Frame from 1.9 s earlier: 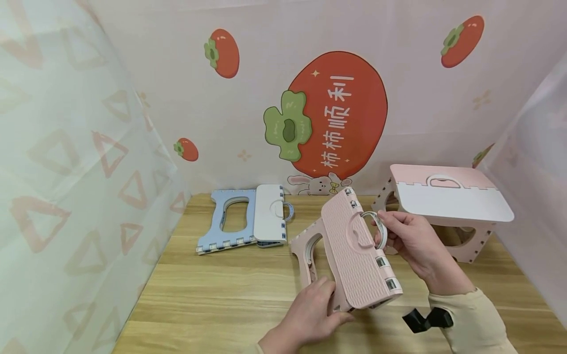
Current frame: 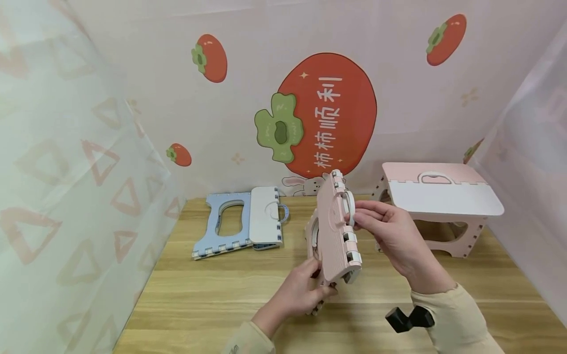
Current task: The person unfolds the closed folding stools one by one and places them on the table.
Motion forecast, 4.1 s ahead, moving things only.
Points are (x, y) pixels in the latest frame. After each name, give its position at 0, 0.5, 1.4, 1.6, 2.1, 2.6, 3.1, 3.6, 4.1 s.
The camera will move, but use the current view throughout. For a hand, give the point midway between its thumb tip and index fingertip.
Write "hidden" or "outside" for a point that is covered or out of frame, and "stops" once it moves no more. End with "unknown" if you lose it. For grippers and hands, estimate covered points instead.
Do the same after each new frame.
pink and white folding stool: (333, 240) (331, 239) (334, 239) (332, 239) (321, 239) (310, 239) stops
left hand: (332, 280) (329, 278) (327, 283) (325, 283) (317, 281) (309, 277) stops
right hand: (350, 211) (348, 210) (361, 214) (357, 215) (343, 232) (318, 259) (313, 271) (305, 272) (306, 271)

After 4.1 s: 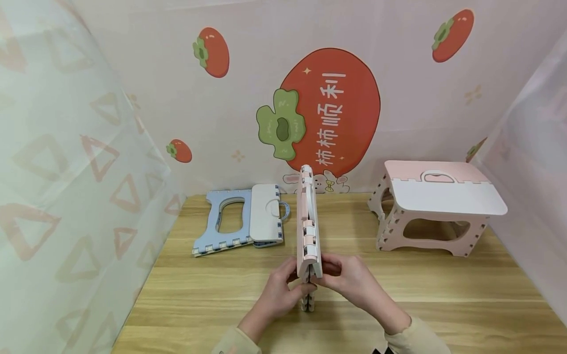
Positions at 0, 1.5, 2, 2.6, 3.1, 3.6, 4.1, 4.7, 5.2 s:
right hand: (308, 269) (301, 280) (302, 280) (305, 281) (312, 281) (314, 281) stops

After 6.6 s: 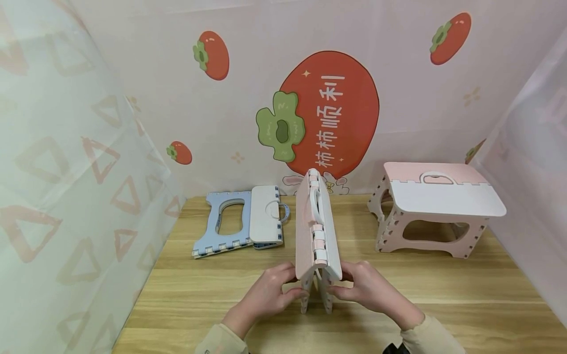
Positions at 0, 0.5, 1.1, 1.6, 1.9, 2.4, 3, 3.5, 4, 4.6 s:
pink and white folding stool: (318, 240) (319, 239) (320, 240) (321, 240) (321, 240) (322, 240) (324, 239) (325, 241) stops
right hand: (323, 283) (324, 283) (325, 282) (327, 283) (329, 283) (332, 283) (335, 281) (340, 283) (344, 281) (347, 280)

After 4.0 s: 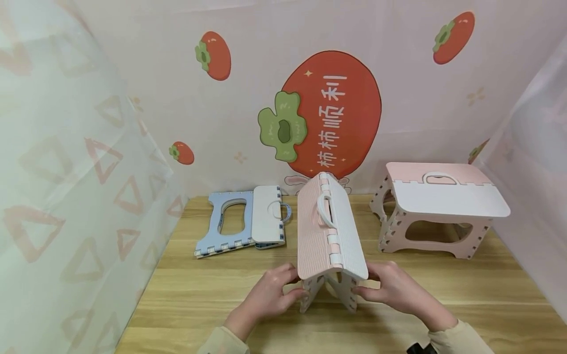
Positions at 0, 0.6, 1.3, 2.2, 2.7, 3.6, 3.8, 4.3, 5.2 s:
right hand: (346, 282) (350, 280) (353, 280) (356, 280) (357, 280) (359, 278) stops

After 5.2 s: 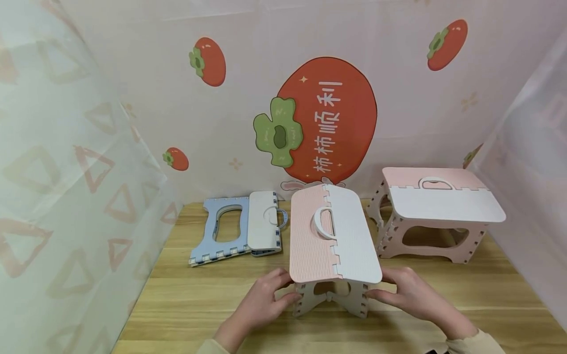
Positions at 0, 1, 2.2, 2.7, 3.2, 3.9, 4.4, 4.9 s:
left hand: (298, 289) (296, 250) (315, 251) (315, 250) (316, 250) (356, 304) (359, 304) (344, 300)
right hand: (360, 285) (361, 245) (346, 242) (346, 243) (346, 241) (349, 215) (344, 215) (352, 222)

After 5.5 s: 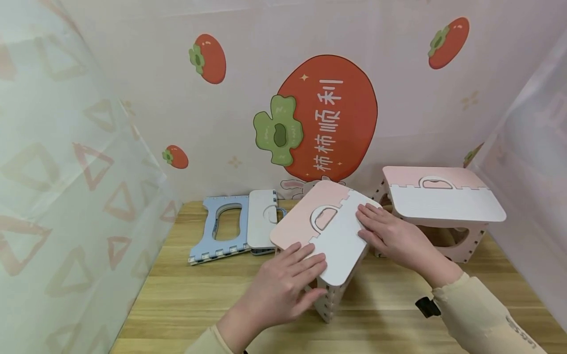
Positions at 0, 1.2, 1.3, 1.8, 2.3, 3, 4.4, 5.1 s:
pink and white folding stool: (327, 246) (332, 244) (332, 244) (336, 247) (339, 244) (336, 233) (334, 215) (336, 210)
left hand: (323, 280) (312, 270) (311, 270) (309, 271) (303, 262) (294, 241) (296, 219) (298, 212)
right hand: (356, 226) (358, 235) (360, 235) (364, 244) (366, 250) (358, 240) (360, 220) (360, 215)

